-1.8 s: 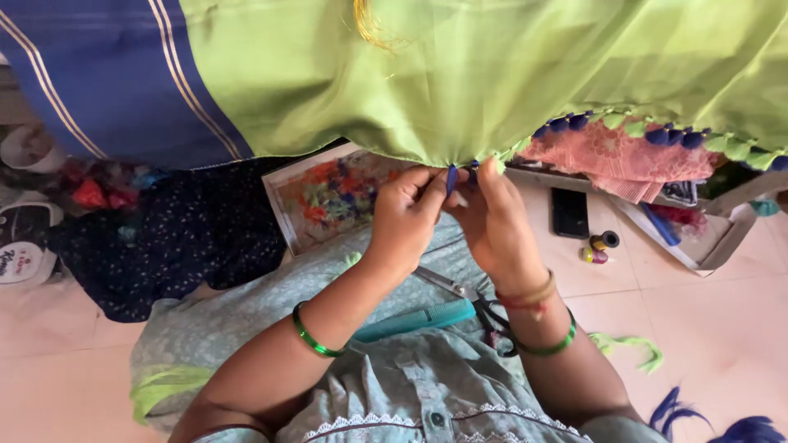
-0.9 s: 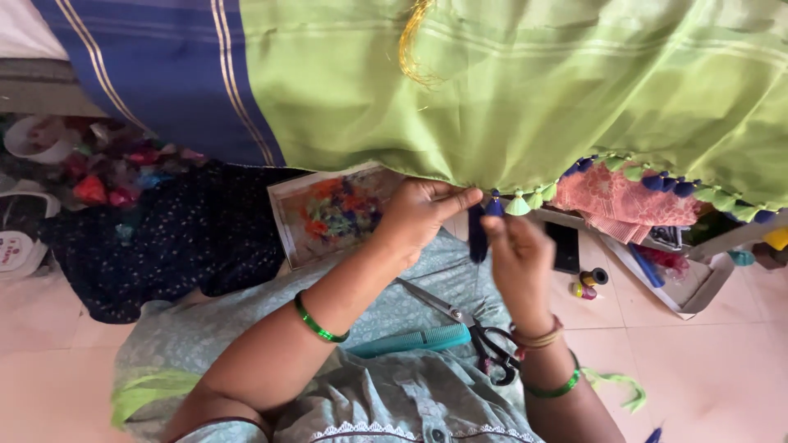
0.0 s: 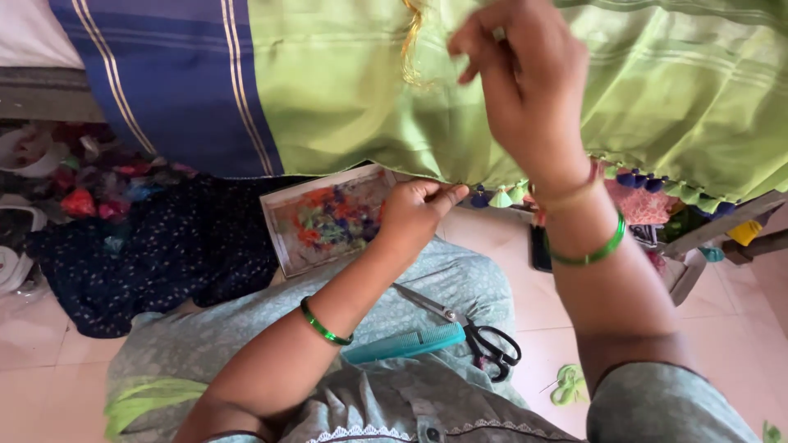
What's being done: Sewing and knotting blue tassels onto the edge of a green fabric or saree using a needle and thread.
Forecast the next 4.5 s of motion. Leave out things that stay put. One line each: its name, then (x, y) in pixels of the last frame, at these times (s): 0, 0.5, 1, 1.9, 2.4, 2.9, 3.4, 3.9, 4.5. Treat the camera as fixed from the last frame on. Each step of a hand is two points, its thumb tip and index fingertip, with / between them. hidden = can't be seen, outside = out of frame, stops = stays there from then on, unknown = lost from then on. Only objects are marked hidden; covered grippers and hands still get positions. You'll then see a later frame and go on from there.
green saree with blue border: (443, 105) (431, 93) (431, 104) (443, 102) (455, 71) (460, 58) (451, 83) stops
blue thread bundle with needle: (453, 216) (448, 200) (450, 223) (434, 201) (421, 216) stops
gold thread strand: (458, 64) hidden hidden (438, 230) (440, 214) (442, 199) (443, 184) hidden hidden
left hand: (465, 192)/(464, 190) (442, 175)/(446, 179) (450, 187)/(455, 195) (444, 185)/(445, 193) (441, 188)/(444, 188) (428, 178)/(431, 155) (433, 185)/(438, 179) (428, 185)/(426, 174) (435, 188)/(438, 189)
right hand: (482, 29)/(477, 33) (550, 232)/(544, 231) (499, 228)/(496, 207) (449, 241)/(452, 230) (439, 157)/(423, 156) (434, 144)/(434, 144) (455, 187)/(453, 175) (449, 177)/(430, 176) (443, 189)/(440, 174)

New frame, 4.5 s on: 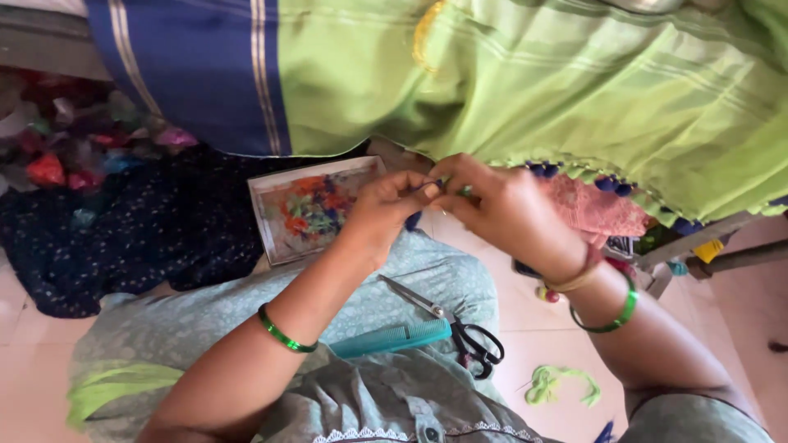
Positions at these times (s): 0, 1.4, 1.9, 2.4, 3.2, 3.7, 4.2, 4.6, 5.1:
green saree with blue border: (462, 84) (451, 96) (446, 97) (443, 95) (440, 94) (438, 90) stops
blue thread bundle with needle: (414, 219) (449, 193) (453, 193) (446, 199) (459, 203) (451, 211) (431, 195) (428, 211) (420, 188)
left hand: (433, 191)/(436, 192) (437, 198)/(433, 189) (436, 196)/(429, 187) (436, 206)/(422, 198) (433, 184)/(433, 186) (431, 193)/(424, 192) (433, 197)/(432, 189) (422, 195)/(419, 193) (429, 193)/(428, 192)
right hand: (445, 193)/(443, 178) (457, 194)/(453, 191) (455, 193)/(449, 191) (446, 191)/(444, 194) (442, 191)/(442, 194) (439, 193)/(445, 195) (454, 202)/(456, 197) (441, 196)/(433, 178) (446, 199)/(445, 188)

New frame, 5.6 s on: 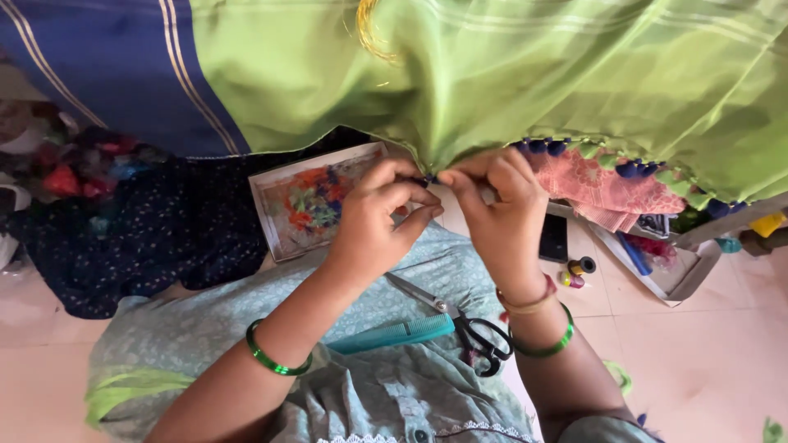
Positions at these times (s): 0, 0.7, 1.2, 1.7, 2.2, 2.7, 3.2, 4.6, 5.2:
blue thread bundle with needle: (417, 183) (421, 200) (424, 212) (432, 213) stops
gold thread strand: (433, 182) (438, 184) (441, 185) (438, 184) (447, 189) (440, 184) (453, 193) (471, 196) (467, 194)
left hand: (437, 211)/(431, 200) (425, 176)/(393, 153) (428, 172)/(404, 159) (420, 178)/(436, 155) (427, 191)/(423, 180) (423, 173)/(414, 178) (443, 202)/(444, 193) (451, 200)/(446, 193) (439, 177)/(429, 181)
right hand: (450, 175)/(454, 169) (468, 187)/(464, 178) (452, 194)/(455, 184) (455, 200)/(457, 188) (474, 194)/(473, 190) (480, 203)/(456, 196) (469, 206)/(461, 201) (490, 190)/(501, 178) (493, 194)/(500, 199)

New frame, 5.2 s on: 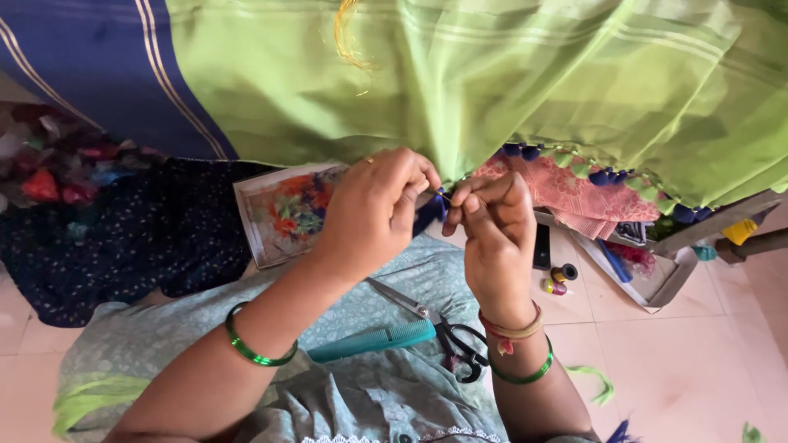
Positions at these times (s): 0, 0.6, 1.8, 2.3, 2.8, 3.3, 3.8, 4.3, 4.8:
green saree with blue border: hidden (374, 95) (371, 77) (385, 63) (382, 59) (379, 56) (392, 67) stops
blue thread bundle with needle: (428, 213) (428, 213) (382, 170) (375, 181) (381, 181) (376, 190) (382, 199) (347, 203) (368, 196)
gold thread strand: (446, 197) (423, 192) (415, 159) (332, 118) hidden hidden hidden hidden hidden
black-handled scissors: (433, 317) (433, 317) (491, 262) (519, 247) (532, 216) (490, 191) (488, 204) (444, 307) (429, 310)
left hand: (419, 181)/(408, 184) (421, 210)/(420, 208) (402, 164)/(396, 169) (405, 133)/(402, 116) (412, 155)/(421, 154) (412, 164)/(426, 165) (409, 174)/(418, 177) (362, 171)/(376, 170) (364, 188)/(369, 180)
right hand: (470, 198)/(478, 202) (420, 242)/(422, 237) (518, 321)/(524, 318) (541, 306)/(548, 299) (543, 274)/(577, 250) (507, 253)/(545, 217) (508, 253)/(541, 235) (473, 328)/(471, 314) (406, 185)/(396, 178)

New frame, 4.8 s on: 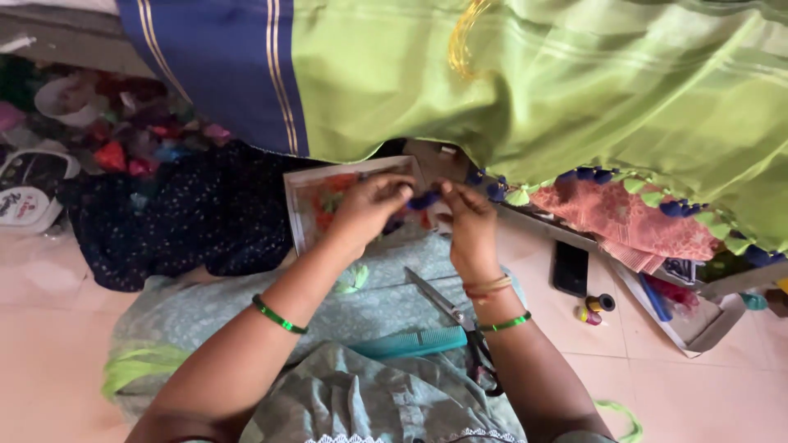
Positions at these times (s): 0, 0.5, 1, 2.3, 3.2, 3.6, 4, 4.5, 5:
green saree with blue border: (499, 89) (492, 85) (553, 81) (511, 64) (475, 65) (469, 58) (497, 71) (506, 77) (502, 98)
blue thread bundle with needle: (422, 201) (474, 231) (437, 231) (446, 230) (466, 195) (472, 215) (454, 210) stops
left hand: (409, 191)/(413, 185) (466, 189)/(466, 185) (439, 184)/(440, 173) (465, 202)/(472, 204) (454, 183)/(470, 200) (457, 198)/(461, 191) (451, 203)/(464, 212) (442, 191)/(450, 193) (452, 207)/(452, 200)
right hand: (448, 193)/(438, 185) (490, 216)/(506, 204) (451, 206)/(441, 204) (484, 227)/(495, 223) (542, 162)/(539, 165) (531, 237)/(525, 235) (492, 239)/(472, 230) (464, 195)/(458, 194) (468, 185)/(468, 179)

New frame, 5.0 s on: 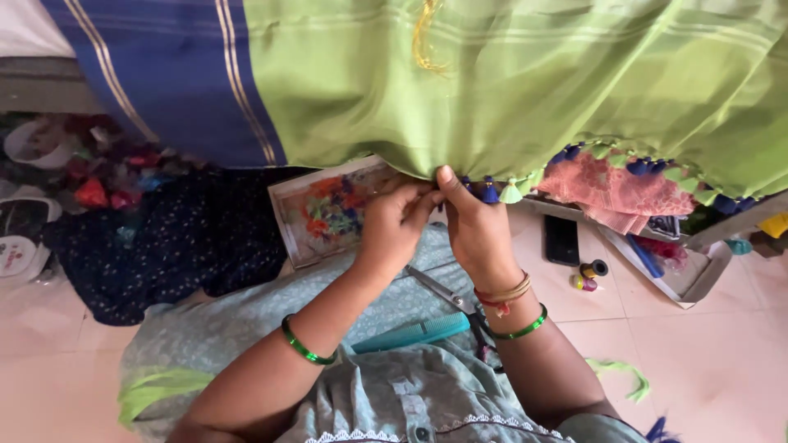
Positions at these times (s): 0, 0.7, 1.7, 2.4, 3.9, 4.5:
green saree with blue border: (453, 89) (479, 145) (457, 87) (434, 66) (439, 110) (441, 97)
blue thread bundle with needle: (441, 201) (428, 187) (383, 223) (421, 189) (425, 175) (451, 191)
turquoise comb: (411, 333) (394, 336) (501, 198) (394, 331) stops
left hand: (436, 196)/(436, 189) (443, 164)/(447, 152) (446, 172)/(451, 188) (422, 199)/(434, 204) (433, 159)/(435, 153) (465, 176)/(463, 174)
right hand: (448, 173)/(447, 166) (430, 337)/(408, 329) (537, 208)/(521, 191) (456, 202)/(450, 195) (353, 287)/(359, 284) (316, 236)/(312, 234)

